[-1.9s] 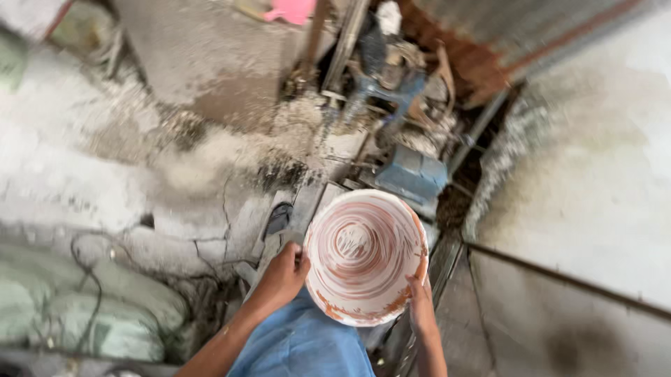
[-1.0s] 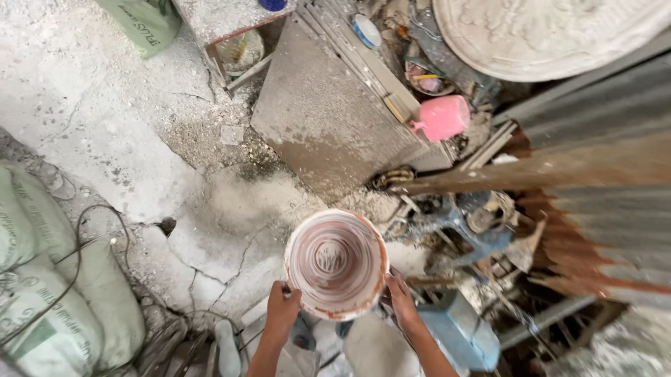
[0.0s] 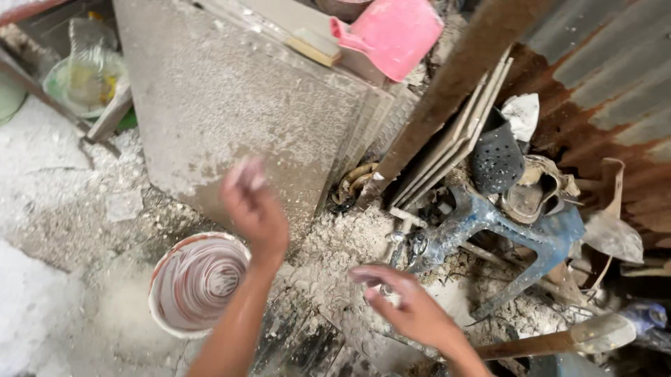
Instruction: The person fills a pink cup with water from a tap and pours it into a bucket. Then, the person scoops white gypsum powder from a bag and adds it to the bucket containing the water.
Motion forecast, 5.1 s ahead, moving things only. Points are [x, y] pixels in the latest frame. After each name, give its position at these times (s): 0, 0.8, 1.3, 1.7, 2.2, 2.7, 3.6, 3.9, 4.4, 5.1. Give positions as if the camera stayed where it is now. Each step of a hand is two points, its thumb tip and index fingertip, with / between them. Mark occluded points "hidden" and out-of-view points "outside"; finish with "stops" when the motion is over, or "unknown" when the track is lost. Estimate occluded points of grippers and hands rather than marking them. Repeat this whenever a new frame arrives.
pink plastic cup with handle: [396, 34] [266, 186] [362, 243] stops
left hand: [260, 180]/[249, 164] [281, 259]/[278, 254] [352, 277]/[350, 280] [353, 277]/[346, 283] [354, 273]/[348, 284] [354, 273]/[348, 287] [351, 271]/[344, 286] [349, 271]/[341, 286] [346, 271]/[342, 289] [345, 274]/[342, 292]
right hand: [368, 296]/[354, 276] [403, 254]/[399, 235] [393, 227]/[395, 217] [393, 233]/[396, 219] [396, 235]/[397, 221] [397, 236]/[398, 222] [398, 236]/[398, 222] [397, 236]/[398, 221] [404, 232]/[403, 222] [410, 236]/[405, 222]

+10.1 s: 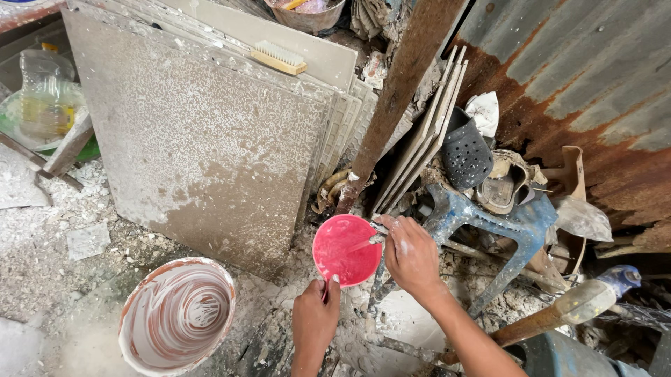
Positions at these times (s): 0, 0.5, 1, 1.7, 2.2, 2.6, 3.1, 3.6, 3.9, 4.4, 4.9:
plaster-coated orange bucket: [177, 315] [177, 315] [177, 315] [177, 315] [177, 315] [177, 315] [194, 312] [185, 310] [178, 315] stops
pink plastic cup with handle: [347, 250] [349, 250] [347, 252] [348, 254] [323, 265] [214, 295] [184, 313] [178, 319] [174, 312] [251, 248] [354, 249]
left hand: [333, 281]/[331, 298] [335, 281]/[332, 298] [334, 282]/[331, 300] [333, 283]/[329, 298] [305, 297]/[300, 311] [209, 333]/[208, 343] [190, 334]/[179, 351] [199, 334]/[189, 346] [201, 341]/[190, 340] [250, 285]/[242, 285] [349, 290]/[341, 293]
right hand: [391, 234]/[382, 218] [393, 235]/[383, 218] [394, 234]/[381, 220] [402, 243]/[382, 235] [394, 261]/[393, 274] [267, 293]/[266, 290] [244, 293]/[251, 268] [240, 301]/[239, 276] [243, 311]/[236, 284] [388, 268]/[379, 264] [371, 234]/[374, 214]

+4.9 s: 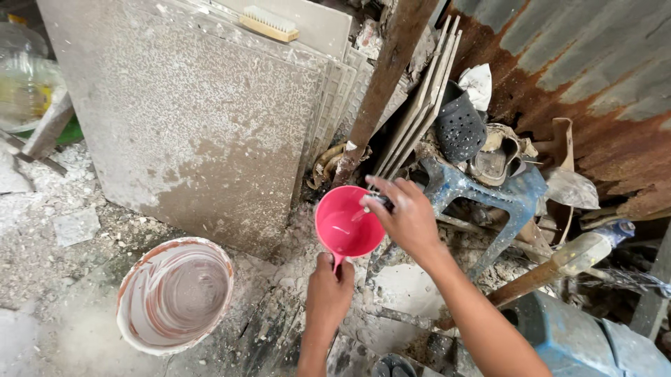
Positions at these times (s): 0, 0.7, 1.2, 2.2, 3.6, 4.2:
pink plastic cup with handle: [350, 221] [351, 213] [346, 218] [338, 222] [335, 225] [333, 225]
left hand: [347, 261]/[338, 265] [352, 255]/[344, 258] [341, 257]/[337, 267] [333, 256]/[328, 269] [330, 259]/[325, 272] [329, 262]/[325, 273]
right hand: [367, 204]/[370, 184] [373, 198]/[376, 184] [389, 194]/[381, 180] [393, 198]/[379, 185] stops

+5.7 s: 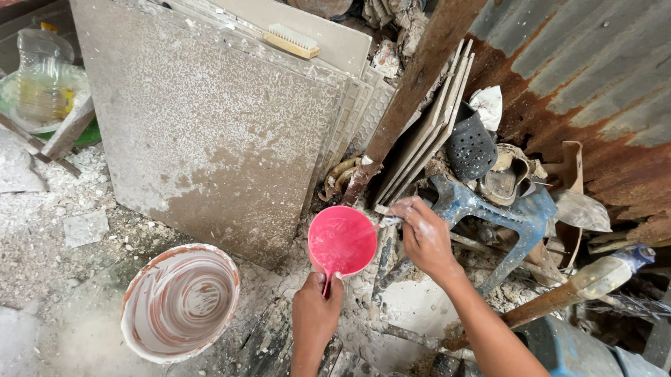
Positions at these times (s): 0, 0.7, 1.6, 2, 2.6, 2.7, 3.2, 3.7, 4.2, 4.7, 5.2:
plaster-coated orange bucket: [180, 303] [180, 303] [180, 299] [157, 290] [157, 290] [157, 290] [157, 290] [132, 318] outside hidden hidden
pink plastic cup with handle: [342, 241] [295, 249] [96, 345] [151, 304] [372, 17] [374, 14] [368, 9] [362, 3] outside outside hidden
left hand: [338, 279]/[329, 290] [292, 289]/[283, 303] [144, 364]/[135, 373] [176, 344]/[169, 335] [316, 53]/[325, 23] [320, 44]/[332, 11] [139, 344]/[150, 364] [221, 332]/[217, 335] outside unknown
right hand: [409, 218]/[392, 212] [395, 253]/[381, 263] [243, 286]/[252, 271] [281, 250]/[274, 242] [373, 275]/[359, 269] [360, 273]/[346, 271] [251, 259]/[255, 252] [221, 247]/[232, 241] [260, 259]/[272, 252] outside outside

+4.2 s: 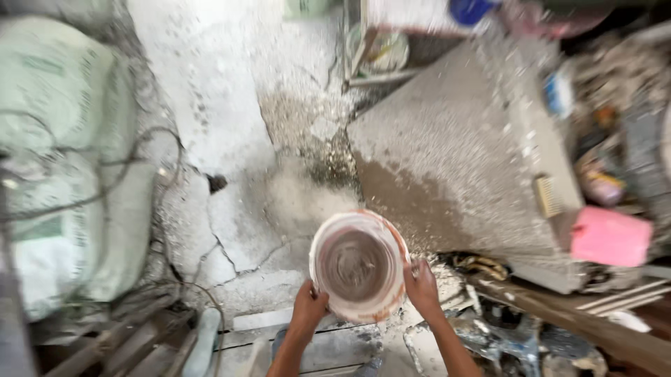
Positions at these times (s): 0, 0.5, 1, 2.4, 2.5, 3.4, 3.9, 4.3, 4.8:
plaster-coated orange bucket: [359, 266] [360, 149] outside outside outside outside outside outside outside
left hand: [325, 295]/[323, 290] [254, 254]/[260, 245] outside outside outside outside outside outside outside
right hand: [407, 267]/[412, 266] [472, 244]/[484, 255] outside outside outside outside outside outside outside

